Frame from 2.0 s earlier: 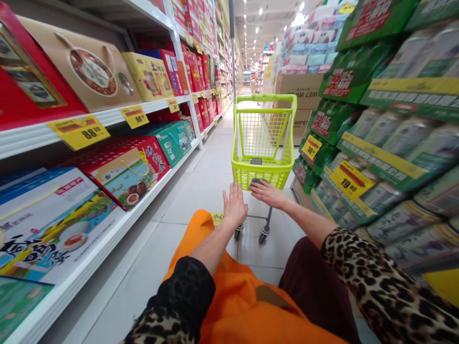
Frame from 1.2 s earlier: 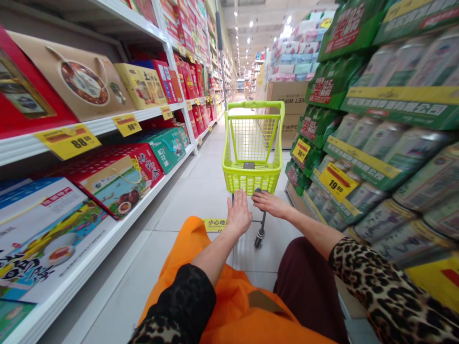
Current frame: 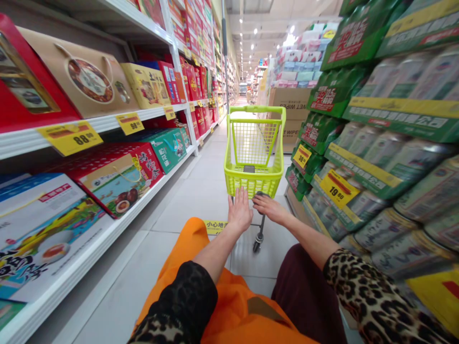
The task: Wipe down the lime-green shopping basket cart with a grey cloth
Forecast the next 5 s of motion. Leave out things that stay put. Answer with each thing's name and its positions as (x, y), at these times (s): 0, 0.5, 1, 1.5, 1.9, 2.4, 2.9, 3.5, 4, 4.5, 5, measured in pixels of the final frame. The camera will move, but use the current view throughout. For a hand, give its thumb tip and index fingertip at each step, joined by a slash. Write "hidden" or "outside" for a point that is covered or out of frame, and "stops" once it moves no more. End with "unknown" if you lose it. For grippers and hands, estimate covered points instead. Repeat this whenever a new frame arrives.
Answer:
lime-green shopping cart: (254, 161) (254, 161) (254, 161) (245, 162) (242, 161) (251, 164) (261, 160) (258, 160) (258, 161) (256, 160) (258, 156)
grey cloth: (258, 195) (238, 177) (225, 177) (226, 191) (230, 178) (287, 183) (308, 183) (298, 177) (269, 164) (254, 159) (270, 163)
left hand: (250, 210)/(246, 190) (233, 207)/(228, 189) (229, 206)/(222, 188) (221, 202)/(216, 186) (222, 184)/(226, 168) (250, 179)/(261, 165) (264, 172)/(274, 160) (245, 163)/(254, 151) (243, 164)/(252, 150) (237, 163)/(244, 148) (246, 160)/(249, 146)
right hand: (260, 209)/(253, 208) (238, 194)/(231, 192) (231, 192)/(223, 189) (230, 201)/(224, 200) (236, 181)/(227, 175) (292, 190)/(282, 179) (310, 189)/(303, 175) (303, 184)/(296, 170) (276, 170)/(270, 158) (261, 163)/(256, 152) (275, 168)/(271, 156)

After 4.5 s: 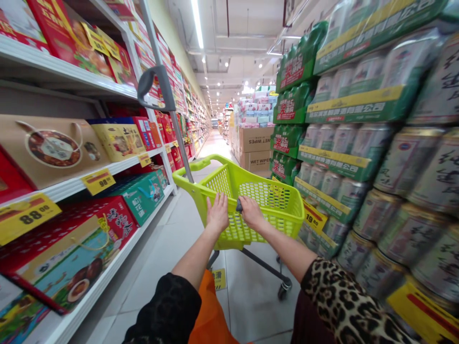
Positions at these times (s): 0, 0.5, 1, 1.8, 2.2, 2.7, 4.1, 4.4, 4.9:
grey cloth: (239, 204) (253, 206) (258, 212) (234, 189) (207, 185) (215, 185) (245, 197) (254, 202) (226, 194)
left hand: (224, 212)/(227, 196) (232, 209)/(232, 194) (257, 207)/(256, 202) (231, 191)/(231, 180) (209, 188)/(215, 183) (218, 191)/(224, 187) (244, 205)/(251, 199) (258, 208)/(264, 202) (228, 202)/(234, 196)
right hand: (245, 208)/(240, 197) (258, 211)/(252, 199) (259, 217)/(260, 201) (236, 200)/(228, 196) (267, 206)/(263, 198) (273, 214)/(271, 203) (287, 217)/(284, 203) (279, 216)/(278, 202) (274, 221)/(271, 207)

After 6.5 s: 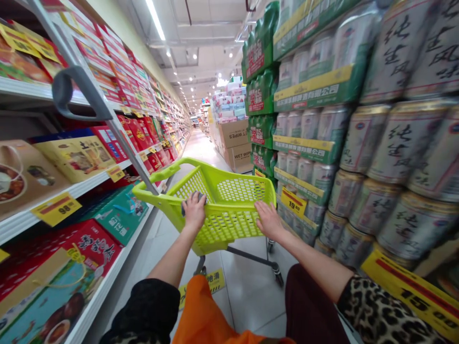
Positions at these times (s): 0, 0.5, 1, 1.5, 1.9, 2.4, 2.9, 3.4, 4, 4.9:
lime-green shopping cart: (212, 208) (211, 206) (211, 205) (209, 205) (208, 205) (208, 207) (207, 208) (212, 209) (214, 215) (196, 216)
grey cloth: (194, 201) (236, 201) (233, 193) (249, 205) (238, 206) (256, 206) (266, 203) (246, 204) (216, 206) (138, 179)
left hand: (200, 204)/(206, 196) (236, 209)/(244, 201) (228, 201)/(232, 189) (246, 210)/(249, 195) (224, 220)/(223, 201) (224, 220)/(223, 203) (222, 220)/(223, 202) (223, 223)/(224, 204) (214, 230)/(209, 209) (160, 208)/(147, 192)
right hand: (260, 219)/(254, 204) (264, 219)/(258, 205) (265, 220)/(258, 204) (255, 215)/(248, 198) (241, 211)/(236, 201) (260, 213)/(252, 201) (270, 211)/(261, 204) (253, 212)/(245, 206) (225, 212)/(213, 204) (147, 186)/(139, 187)

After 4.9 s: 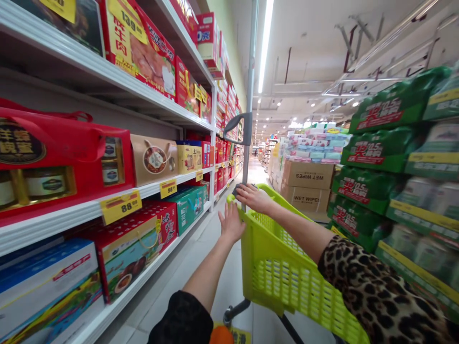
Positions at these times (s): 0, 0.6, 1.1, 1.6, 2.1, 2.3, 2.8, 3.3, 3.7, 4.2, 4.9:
lime-green shopping cart: (287, 256) (299, 258) (300, 259) (297, 258) (302, 263) stops
grey cloth: (239, 191) (249, 169) (247, 180) (255, 185) (248, 204) (245, 215) (250, 259) (252, 246) (256, 224) (246, 241) (257, 238)
left hand: (243, 224)/(237, 204) (250, 226)/(247, 204) (248, 231)/(247, 209) (250, 233)/(253, 227) (243, 247)/(249, 233) (236, 263)/(240, 241) (245, 299)/(242, 267) (245, 293)/(242, 261) (250, 288)/(247, 256) (247, 304)/(241, 270) (255, 295)/(248, 264)
right hand: (243, 200)/(236, 198) (246, 180)/(240, 180) (249, 192)/(244, 189) (250, 200)/(245, 196) (253, 215)/(245, 210) (254, 226)/(243, 224) (255, 269)/(248, 265) (256, 257)/(250, 255) (261, 237)/(252, 231) (252, 253)/(245, 250) (260, 252)/(251, 247)

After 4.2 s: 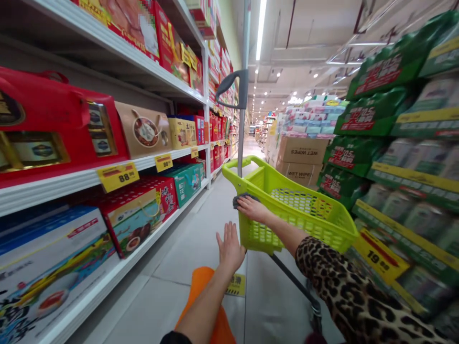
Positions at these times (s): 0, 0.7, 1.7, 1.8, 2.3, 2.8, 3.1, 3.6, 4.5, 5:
grey cloth: (240, 202) (250, 199) (267, 228) (267, 230) (284, 210) (300, 216) (312, 243) (337, 234) (309, 245) (296, 227)
right hand: (245, 211)/(238, 209) (251, 210)/(244, 206) (267, 228)/(259, 219) (266, 236)/(260, 220) (274, 221)/(264, 217) (295, 231)/(284, 228) (305, 259)/(296, 256) (326, 246)/(311, 241) (300, 256)/(290, 255) (288, 239)/(278, 235)

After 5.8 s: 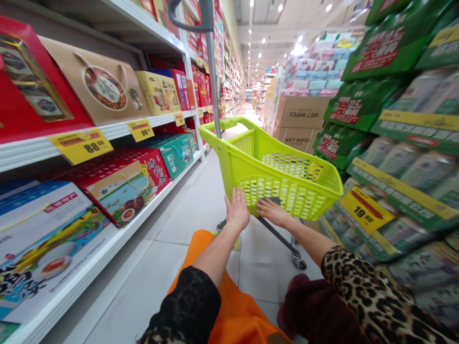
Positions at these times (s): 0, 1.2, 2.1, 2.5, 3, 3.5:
grey cloth: (272, 202) (253, 179) (240, 187) (238, 145) (242, 182) (268, 196)
right hand: (263, 213)/(257, 212) (244, 191)/(235, 189) (231, 199)/(227, 200) (225, 157)/(216, 154) (238, 196)/(229, 195) (261, 208)/(253, 207)

